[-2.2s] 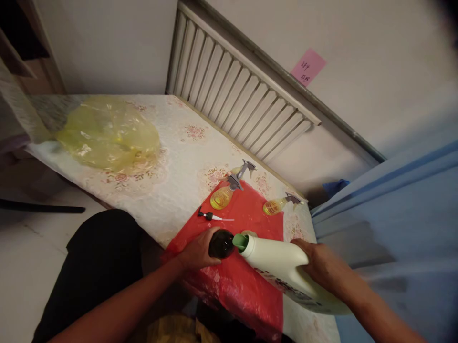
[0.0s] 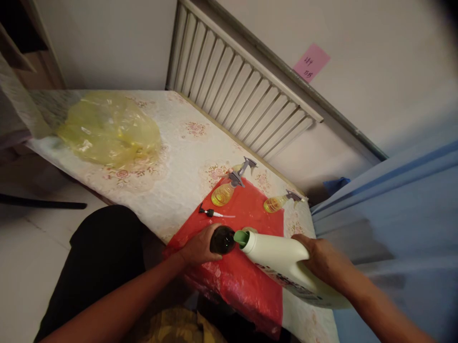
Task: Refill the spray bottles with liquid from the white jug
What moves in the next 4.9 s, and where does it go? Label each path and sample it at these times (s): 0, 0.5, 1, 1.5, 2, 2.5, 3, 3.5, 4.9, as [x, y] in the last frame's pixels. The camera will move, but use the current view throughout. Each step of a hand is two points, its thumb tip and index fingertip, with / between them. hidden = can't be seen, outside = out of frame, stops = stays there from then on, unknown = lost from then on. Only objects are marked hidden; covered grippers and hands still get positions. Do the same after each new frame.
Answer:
white jug with green spout: [290, 266] [290, 266] [290, 266] [291, 266] [290, 266] [291, 266] [290, 266] [290, 265] [276, 266]
right hand: [306, 258]/[293, 252] [306, 259]/[294, 253] [307, 258]/[293, 251] [305, 258]/[293, 252] [306, 258]/[293, 251] [305, 258]/[293, 251] [305, 257]/[293, 251] [305, 257]/[293, 253] [296, 278]/[298, 263]

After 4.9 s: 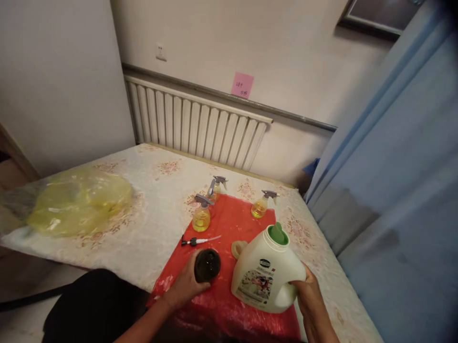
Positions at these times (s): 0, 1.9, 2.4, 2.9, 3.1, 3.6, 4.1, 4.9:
white jug with green spout: [267, 274] hidden hidden hidden [263, 277] [269, 276] [223, 266] [207, 251]
dark round dispenser bottle: [207, 266] [242, 205] stops
black pump head with white tube: [195, 242] [195, 242] [195, 242] [196, 239] [195, 241] [190, 245] [170, 260] [159, 331]
left hand: [206, 281]/[204, 250] [248, 211]/[242, 198] unknown

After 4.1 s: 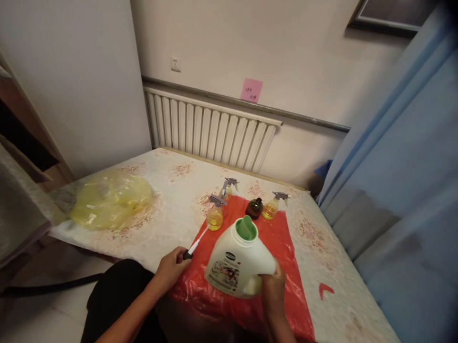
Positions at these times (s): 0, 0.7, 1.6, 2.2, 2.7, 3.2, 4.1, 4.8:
white jug with green spout: [238, 260] [222, 247] stops
black pump head with white tube: [188, 253] [181, 316] [261, 286] [283, 257] [289, 186] [270, 180] [261, 194] [259, 195]
left hand: [188, 258]/[189, 255] [180, 326]/[179, 323] [260, 315]/[266, 310] [220, 290]/[217, 295] [198, 249]/[200, 254] [198, 251]/[201, 255] [196, 251]/[202, 250] [198, 252]/[203, 249]
right hand: [260, 264]/[258, 256] [240, 250]/[243, 242] [258, 308]/[247, 296] [284, 257]/[278, 250] [285, 188]/[285, 184] [269, 180]/[269, 179] [260, 192]/[261, 194] [259, 198]/[260, 194]

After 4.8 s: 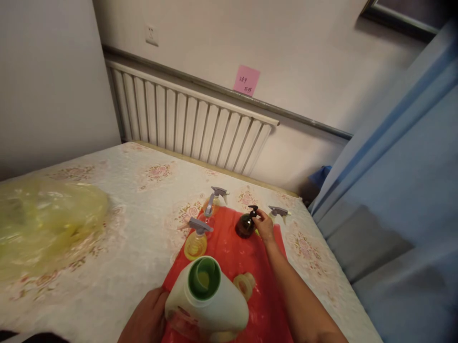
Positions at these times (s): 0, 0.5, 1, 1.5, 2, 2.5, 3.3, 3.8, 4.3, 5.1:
left hand: [168, 304]/[177, 296] [168, 304]/[175, 299] [168, 303]/[177, 296] [168, 303]/[176, 297] [169, 304]/[175, 299] [167, 304]/[175, 298] [169, 304]/[175, 299] [168, 303]/[175, 304] [168, 302]/[171, 306] [161, 282]/[164, 285]

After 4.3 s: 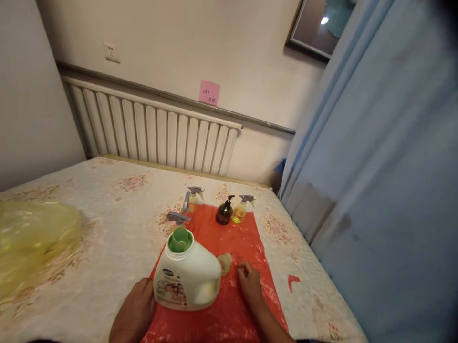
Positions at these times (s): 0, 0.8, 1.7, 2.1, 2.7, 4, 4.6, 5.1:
yellow spray bottle with grey and pink trigger: [177, 222] [177, 222] [152, 238] [151, 239] [133, 236] [118, 236] [114, 244] [114, 244]
left hand: [156, 290]/[160, 294] [147, 273]/[151, 277] [170, 257]/[169, 237] [164, 249]/[165, 235] [151, 243]/[162, 233] [142, 236]/[155, 236] [150, 236]/[165, 239] [150, 236]/[162, 239]
right hand: [241, 269]/[237, 270] [236, 279]/[232, 282] [174, 228]/[174, 214] [176, 227]/[177, 226] [163, 220]/[168, 218] [149, 217]/[153, 217] [143, 228]/[153, 227] [145, 231]/[156, 225]

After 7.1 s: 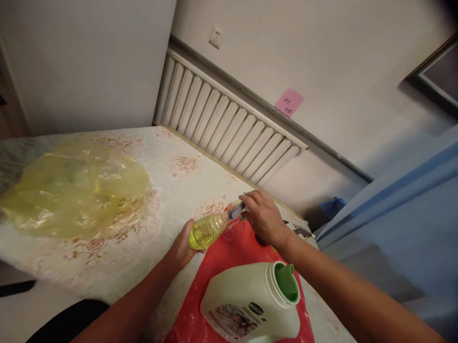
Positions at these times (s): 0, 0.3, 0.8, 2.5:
right hand: [242, 210]/[239, 202] [240, 205]/[240, 217] [238, 222]/[240, 220] [240, 213]/[240, 207]

